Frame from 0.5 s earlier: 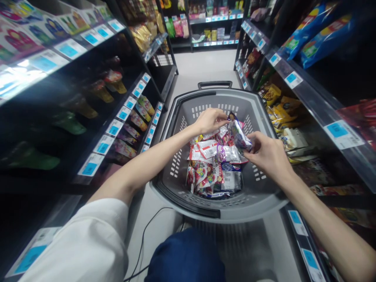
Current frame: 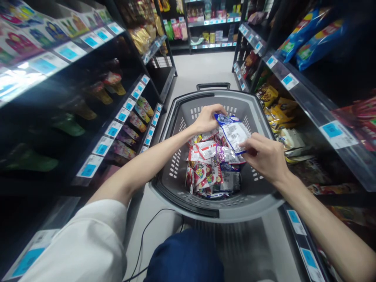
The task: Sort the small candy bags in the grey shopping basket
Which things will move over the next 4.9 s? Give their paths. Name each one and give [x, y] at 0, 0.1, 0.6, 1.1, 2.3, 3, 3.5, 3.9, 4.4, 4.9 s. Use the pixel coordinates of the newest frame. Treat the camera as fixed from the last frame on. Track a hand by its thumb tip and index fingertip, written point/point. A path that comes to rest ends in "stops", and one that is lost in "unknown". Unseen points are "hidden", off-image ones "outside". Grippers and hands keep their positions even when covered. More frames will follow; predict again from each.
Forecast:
purple and white gummy candy bag: [234, 135] [234, 135] [233, 136] [233, 135] [232, 133] [233, 130] [236, 127] [236, 127] [236, 127] [234, 131]
right hand: [247, 150]/[241, 150] [247, 151]/[242, 153] [244, 157]/[237, 156] [240, 154]/[240, 154] [240, 149]/[239, 146] [246, 143]/[240, 143] [247, 138]/[245, 141] [248, 139]/[248, 141] [247, 139]/[248, 142] [245, 141]/[245, 142]

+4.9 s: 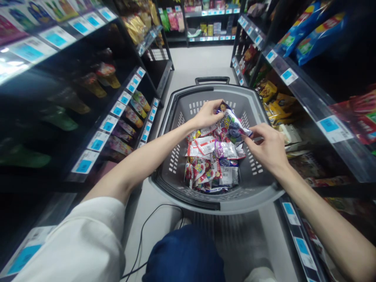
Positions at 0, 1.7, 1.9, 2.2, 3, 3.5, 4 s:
purple and white gummy candy bag: [234, 125] [233, 124] [235, 125] [250, 128] [258, 151] [280, 157] [318, 259]
left hand: [221, 115]/[224, 114] [220, 114]/[223, 113] [222, 114]/[225, 112] [232, 118]/[234, 114] [242, 139]/[243, 135] [243, 137]/[241, 135] [248, 149]/[239, 151]
right hand: [245, 136]/[245, 137] [243, 138]/[243, 137] [248, 135]/[249, 134] [265, 135]/[269, 138] [275, 160]/[279, 161] [306, 176]/[313, 177] [311, 277]/[318, 254]

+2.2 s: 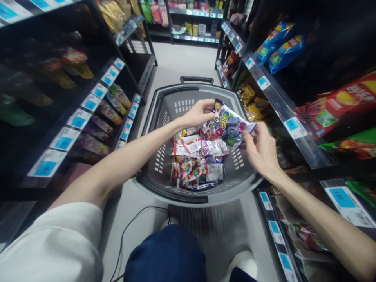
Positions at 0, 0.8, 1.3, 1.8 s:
purple and white gummy candy bag: [231, 125] [238, 145] [255, 150] [285, 233]
left hand: [216, 116]/[218, 112] [224, 136]/[225, 132] [225, 133]/[223, 132] [230, 144]/[222, 147]
right hand: [243, 131]/[246, 134] [251, 153]/[254, 154] [274, 164]/[279, 165] [279, 247]/[284, 229]

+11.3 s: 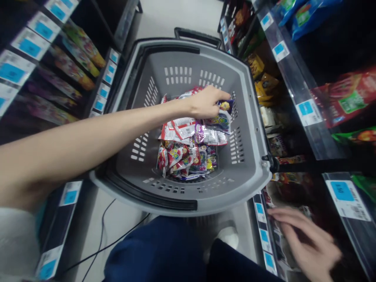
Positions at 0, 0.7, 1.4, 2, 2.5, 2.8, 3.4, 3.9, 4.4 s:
purple and white gummy candy bag: [219, 116] [225, 125] [224, 125] [223, 124] [225, 122] [224, 124] [223, 124] [210, 100] [217, 100]
left hand: [217, 110]/[223, 112] [216, 117]/[222, 113] [217, 118]/[215, 115] [212, 110]/[211, 112] [215, 112]/[213, 111] [215, 113]/[211, 112] [213, 113]/[209, 112] [220, 85]/[220, 84] [224, 83]/[221, 82]
right hand: [282, 222]/[275, 223] [218, 139]/[224, 133] [218, 134]/[225, 131] [216, 134]/[225, 133] [219, 132]/[226, 131] [218, 134]/[227, 133] [220, 134]/[223, 132] [219, 124]/[220, 124] [218, 122]/[224, 125]

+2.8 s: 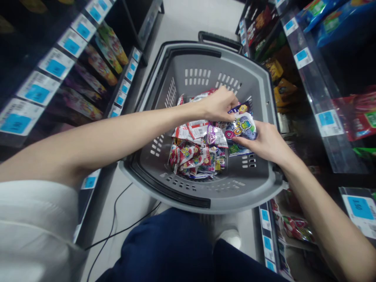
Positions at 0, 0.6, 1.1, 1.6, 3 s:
purple and white gummy candy bag: [240, 128] [239, 128] [228, 104] [235, 104] [211, 147]
left hand: [232, 116]/[227, 115] [229, 117]/[225, 115] [241, 90]/[240, 90] [245, 89]/[241, 87] [193, 147]/[201, 150]
right hand: [234, 137]/[242, 137] [235, 138]/[238, 136] [238, 129]/[238, 128] [238, 127]/[242, 130] [232, 139]/[231, 141]

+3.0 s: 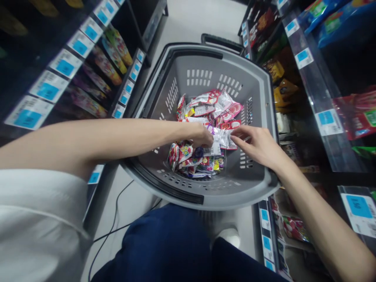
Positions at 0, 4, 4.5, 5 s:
left hand: [194, 145]/[202, 148] [211, 142]/[211, 147] unknown

